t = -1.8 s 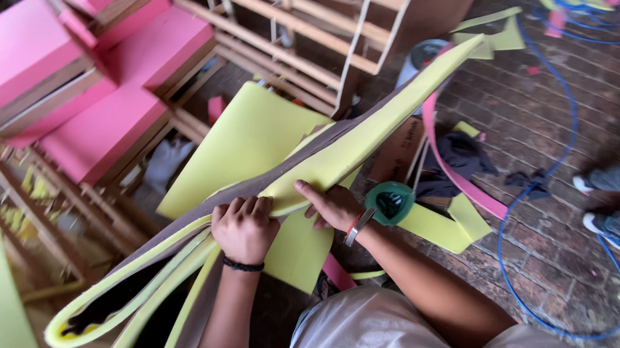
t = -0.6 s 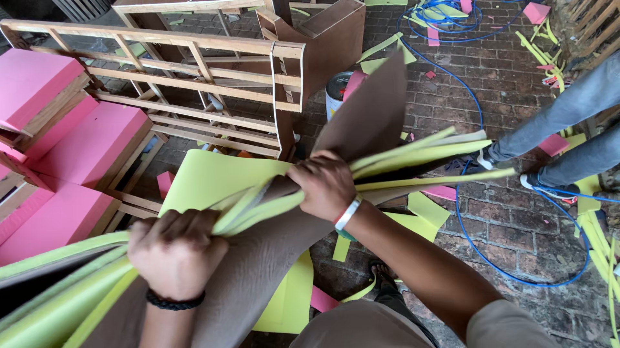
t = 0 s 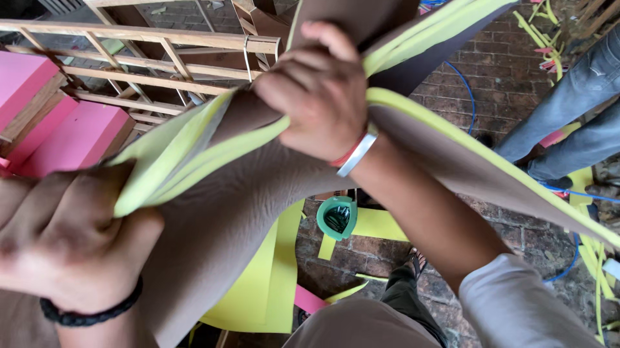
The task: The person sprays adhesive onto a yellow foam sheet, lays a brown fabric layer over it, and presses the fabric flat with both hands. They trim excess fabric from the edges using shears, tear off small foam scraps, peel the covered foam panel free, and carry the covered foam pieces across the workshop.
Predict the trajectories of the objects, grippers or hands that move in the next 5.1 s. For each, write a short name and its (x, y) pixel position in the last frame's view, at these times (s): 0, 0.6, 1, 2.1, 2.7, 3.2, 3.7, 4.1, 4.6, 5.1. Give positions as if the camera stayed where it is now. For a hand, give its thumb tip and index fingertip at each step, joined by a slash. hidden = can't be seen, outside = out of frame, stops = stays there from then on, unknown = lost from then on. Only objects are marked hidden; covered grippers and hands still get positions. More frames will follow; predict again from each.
bundle of yellow foam sheets covered in brown fabric: (218, 169) outside outside outside outside outside outside outside outside outside
left hand: (133, 215)/(129, 184) (362, 88)/(373, 71) (403, 54)/(407, 38) outside outside outside outside outside outside outside
right hand: (290, 97)/(272, 92) (451, 53)/(450, 47) (473, 38)/(469, 29) outside outside outside outside outside outside outside

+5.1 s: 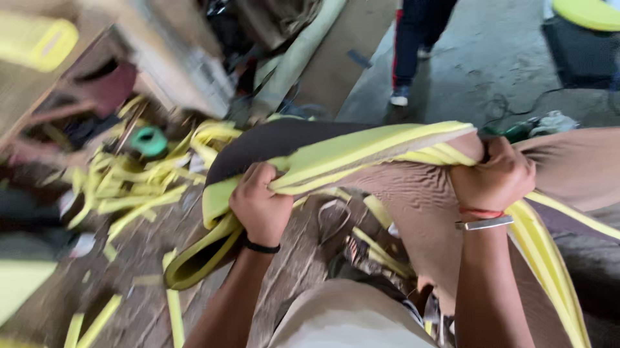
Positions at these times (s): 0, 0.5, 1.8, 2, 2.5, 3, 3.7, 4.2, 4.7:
bundle of yellow foam sheets covered in brown fabric: (373, 164) outside outside outside outside outside outside hidden hidden
left hand: (282, 174)/(276, 182) (349, 46)/(344, 42) outside outside outside outside outside outside (470, 15)/(465, 12)
right hand: (467, 154)/(474, 151) (527, 66)/(534, 68) outside outside outside outside outside outside (375, 13)/(371, 23)

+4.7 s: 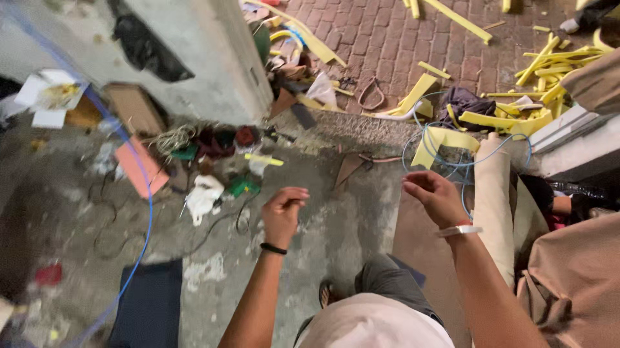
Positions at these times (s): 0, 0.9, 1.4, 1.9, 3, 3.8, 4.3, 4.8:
left hand: (297, 196)/(303, 195) (305, 48)/(302, 47) outside outside outside outside outside outside
right hand: (408, 187)/(407, 181) outside outside outside outside outside outside outside

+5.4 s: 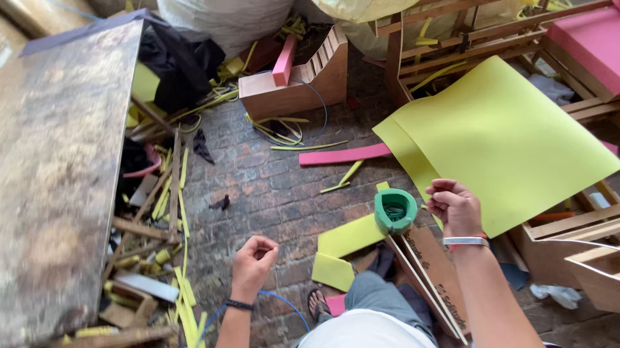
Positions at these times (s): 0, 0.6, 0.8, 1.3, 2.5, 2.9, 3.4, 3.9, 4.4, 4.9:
yellow foam sheet covered in dark gray fabric: hidden outside outside outside outside outside (457, 6) outside outside (474, 83)
left hand: (274, 249)/(272, 248) (291, 139)/(292, 138) (306, 116)/(308, 114) (345, 39)/(346, 40) outside outside outside outside (466, 3)/(466, 7) (454, 7)/(465, 2)
right hand: (438, 195)/(436, 184) (407, 111)/(407, 103) (405, 84)/(405, 78) (408, 33)/(407, 31) outside outside (471, 12)/(465, 22) (426, 4)/outside (492, 20)/(505, 3) (423, 70)/(438, 59)

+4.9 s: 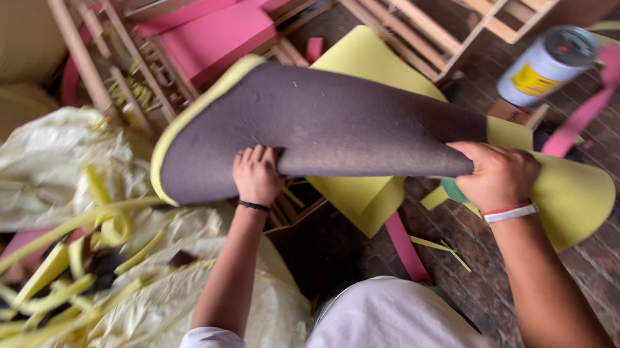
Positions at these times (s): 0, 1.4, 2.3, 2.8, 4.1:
yellow foam sheet covered in dark gray fabric: (358, 126) outside outside outside outside
left hand: (274, 160)/(279, 145) outside outside outside outside
right hand: (465, 162)/(450, 147) outside outside outside outside

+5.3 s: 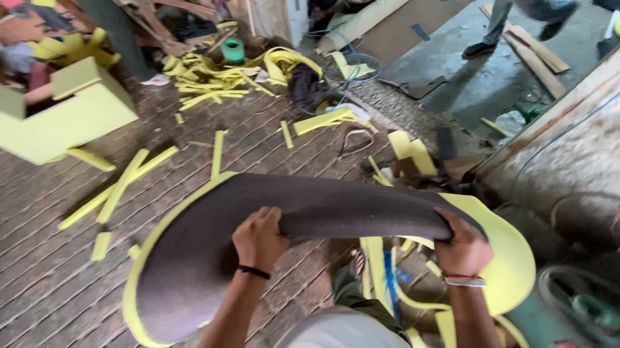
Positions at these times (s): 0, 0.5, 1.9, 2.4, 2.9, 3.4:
yellow foam sheet covered in dark gray fabric: (329, 211) (362, 124) outside outside outside outside
left hand: (278, 232)/(276, 225) (314, 118)/(312, 110) outside outside outside outside
right hand: (442, 231)/(438, 209) (452, 95)/(448, 75) outside outside outside outside

